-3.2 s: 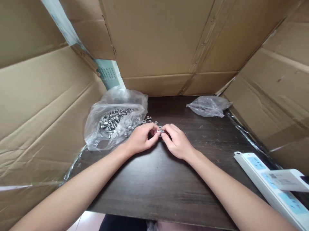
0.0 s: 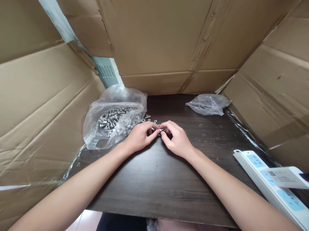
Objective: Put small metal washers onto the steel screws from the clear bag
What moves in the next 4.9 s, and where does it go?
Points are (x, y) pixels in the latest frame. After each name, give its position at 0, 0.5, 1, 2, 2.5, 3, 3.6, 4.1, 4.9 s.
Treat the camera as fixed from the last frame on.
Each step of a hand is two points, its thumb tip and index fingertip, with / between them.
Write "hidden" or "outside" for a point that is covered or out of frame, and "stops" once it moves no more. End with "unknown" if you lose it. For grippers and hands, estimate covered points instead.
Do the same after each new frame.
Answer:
right hand: (163, 132)/(160, 131) (163, 132)/(161, 131) (162, 132)/(161, 131) (162, 131)/(160, 130) (161, 131)/(161, 130) (162, 129)/(163, 136) stops

